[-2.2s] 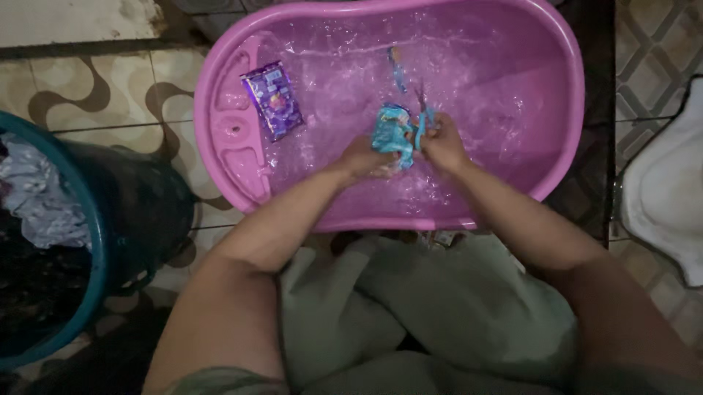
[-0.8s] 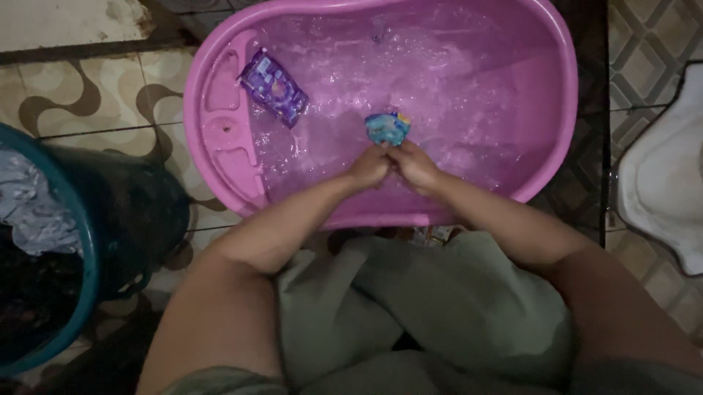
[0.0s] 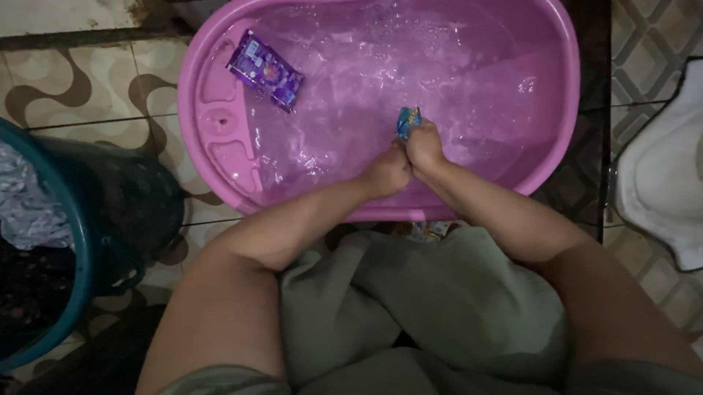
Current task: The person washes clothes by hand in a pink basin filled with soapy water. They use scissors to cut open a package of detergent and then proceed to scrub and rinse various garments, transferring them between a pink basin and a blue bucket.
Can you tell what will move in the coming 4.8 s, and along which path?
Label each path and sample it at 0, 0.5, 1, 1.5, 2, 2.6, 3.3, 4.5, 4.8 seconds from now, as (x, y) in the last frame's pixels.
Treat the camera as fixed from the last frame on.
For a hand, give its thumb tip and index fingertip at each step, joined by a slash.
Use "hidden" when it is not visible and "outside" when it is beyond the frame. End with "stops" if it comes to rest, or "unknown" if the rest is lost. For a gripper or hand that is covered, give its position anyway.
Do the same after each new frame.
blue detergent sachet: (408, 124) (385, 143) (421, 139) (406, 145) (435, 147) (427, 143) (378, 169) (458, 187) (484, 110)
purple detergent sachet: (266, 71) (266, 71) (266, 71) (266, 71) (266, 71) (266, 71) (258, 81) (383, 144) (379, 161)
left hand: (408, 167)/(408, 158) (390, 175)/(388, 172) (405, 150)/(408, 146) (384, 164)/(387, 164) (397, 142)/(391, 163) (412, 160)/(410, 165) (300, 114)/(297, 62) (369, 126)/(371, 126) (370, 149)/(373, 134)
right hand: (409, 132)/(400, 129) (377, 157)/(381, 168) (402, 109)/(394, 122) (394, 149)/(388, 144) (399, 133)/(390, 133) (401, 121)/(399, 124) (388, 138)/(387, 108) (421, 165)/(419, 140) (419, 158)/(417, 143)

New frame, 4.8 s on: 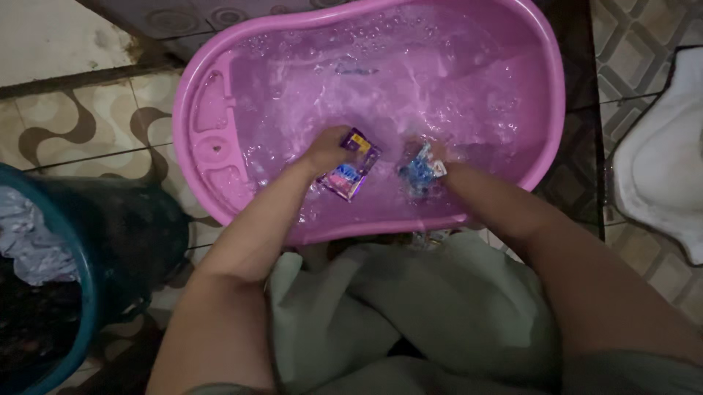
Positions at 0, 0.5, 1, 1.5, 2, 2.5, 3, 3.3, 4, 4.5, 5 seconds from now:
purple detergent sachet: (350, 165) (324, 149) (351, 168) (324, 151) (323, 168) (307, 157) (308, 167) (312, 175) (308, 146) (334, 140) (320, 139)
left hand: (360, 158)/(361, 144) (329, 142)/(331, 130) (357, 157)/(353, 148) (324, 139)/(320, 138) (326, 152)/(319, 148) (317, 145)/(313, 139) (319, 145)/(313, 144) (315, 159)/(314, 152) (314, 127)/(304, 119) (320, 123)/(326, 121) (316, 118)/(324, 112)
right hand: (411, 163)/(408, 149) (439, 151)/(443, 138) (458, 157)/(468, 151) (398, 193)/(388, 174) (365, 142)/(348, 115) (374, 124)/(376, 91) (388, 128)/(407, 99) (411, 150)/(417, 129) (373, 106)/(354, 60) (375, 145)/(362, 126) (411, 157)/(394, 140)

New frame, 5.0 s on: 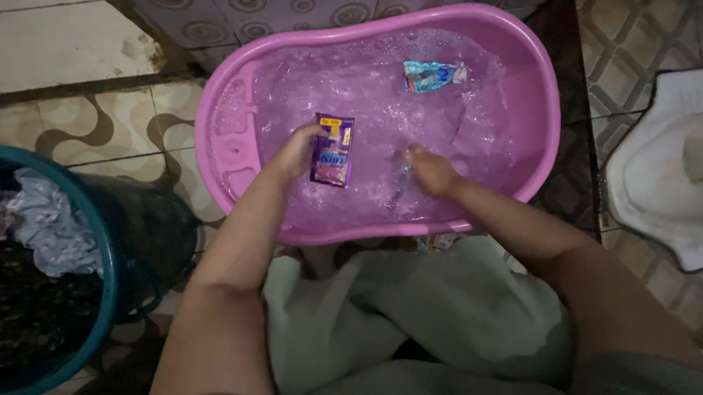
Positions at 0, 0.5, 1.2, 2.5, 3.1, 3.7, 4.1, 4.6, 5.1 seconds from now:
purple detergent sachet: (333, 150) (332, 152) (348, 132) (363, 141) (367, 164) (344, 164) (350, 169) (371, 158) (368, 166)
blue-handled scissors: (402, 176) (402, 173) (413, 146) (404, 147) (392, 155) (401, 146) (411, 158) hidden hidden
left hand: (329, 132)/(335, 127) (335, 137)/(335, 133) (353, 125)/(351, 125) (374, 138)/(374, 138) (381, 161)/(375, 155) (362, 150)/(354, 149) (355, 148)/(358, 149) (372, 171)/(371, 160) (367, 180)/(363, 166)
right hand: (415, 172)/(399, 156) (412, 181)/(411, 169) (417, 170)/(419, 153) (418, 164)/(429, 158) (395, 171)/(401, 161) (421, 149)/(419, 131) (426, 171)/(422, 163) (383, 166)/(382, 164) (376, 176)/(372, 167)

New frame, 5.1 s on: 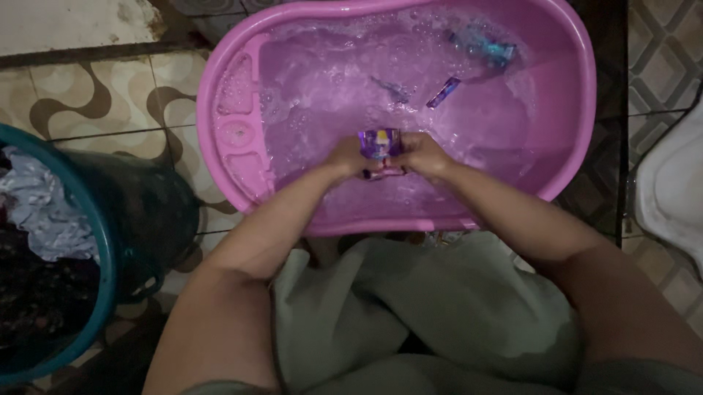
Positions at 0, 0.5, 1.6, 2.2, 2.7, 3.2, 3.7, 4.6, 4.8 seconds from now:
purple detergent sachet: (381, 151) (397, 143) (432, 136) (431, 111) (395, 127) (406, 137) (406, 128) (422, 171) (422, 171)
left hand: (379, 166)/(375, 150) (355, 137)/(360, 140) (356, 157)/(350, 148) (354, 156)/(352, 140) (381, 151)/(370, 125) (390, 135)/(391, 153) (381, 179)/(357, 154) (380, 129)/(390, 136) (329, 93)/(341, 84)
right hand: (389, 163)/(385, 153) (399, 139)/(398, 135) (430, 125)/(428, 123) (431, 122)/(435, 115) (399, 142)/(395, 114) (403, 131)/(396, 143) (400, 144)/(403, 144) (402, 102)/(395, 120) (353, 105)/(340, 89)

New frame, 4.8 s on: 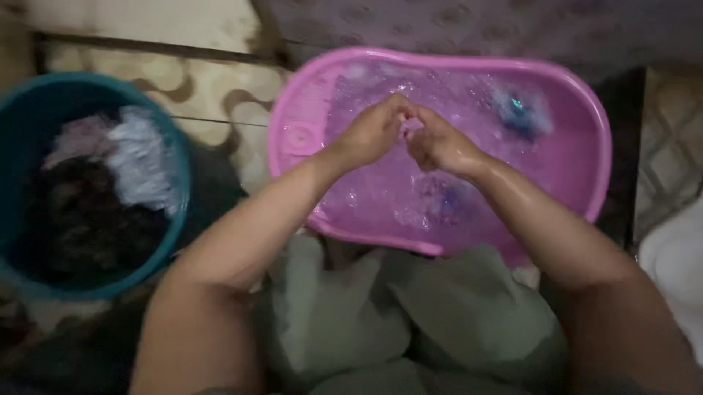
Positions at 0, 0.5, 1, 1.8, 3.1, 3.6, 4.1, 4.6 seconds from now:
teal bucket: (93, 187) (107, 200) (134, 188) (175, 256) stops
light blue garment: (141, 160) (141, 160) (141, 160) (201, 211) (160, 184) (185, 215) (188, 223) (221, 236)
pale pink patterned garment: (80, 140) (80, 140) (80, 140) (160, 213) (155, 217) stops
left hand: (398, 122)/(409, 118) (129, 246)/(134, 233) (164, 247)/(166, 240) (192, 283)/(181, 201) (122, 209)/(97, 171) (100, 212)/(115, 205) (127, 220)/(153, 197) (146, 204)/(178, 216)
right hand: (411, 136)/(402, 124) (173, 247)/(166, 230) (206, 246)/(216, 237) (247, 236)/(210, 191) (145, 136)/(132, 154) (180, 220)/(167, 228) (150, 220)/(143, 190) (166, 259)/(160, 248)

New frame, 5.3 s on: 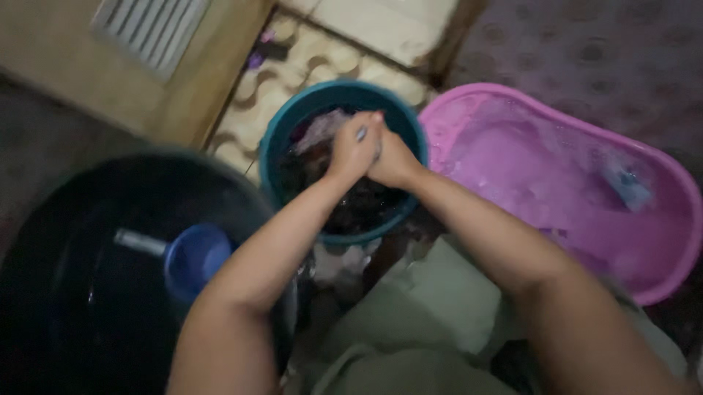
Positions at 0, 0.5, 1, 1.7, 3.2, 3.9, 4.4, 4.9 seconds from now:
light blue garment: (366, 137) (542, 166) (530, 180) stops
pale pink patterned garment: (320, 129) (320, 129) (320, 129) (335, 120) (348, 155) (558, 194) (543, 205) (543, 205)
dark garment with red patch: hidden (363, 146) (363, 146) (363, 146) (363, 146) (363, 146) (338, 146) (329, 156)
left hand: (381, 117)/(381, 120) (544, 172)/(559, 145) (357, 148)/(358, 131) (337, 169)/(314, 117) (344, 114)/(348, 134) (541, 184)/(561, 152) (324, 157)/(316, 143) (319, 161)/(319, 154)
right hand: (350, 158)/(357, 114) (551, 195)/(580, 144) (400, 136)/(389, 129) (335, 129)/(337, 121) (333, 173)/(333, 157) (572, 187)/(581, 146) (349, 155)/(351, 125) (336, 166)/(345, 152)

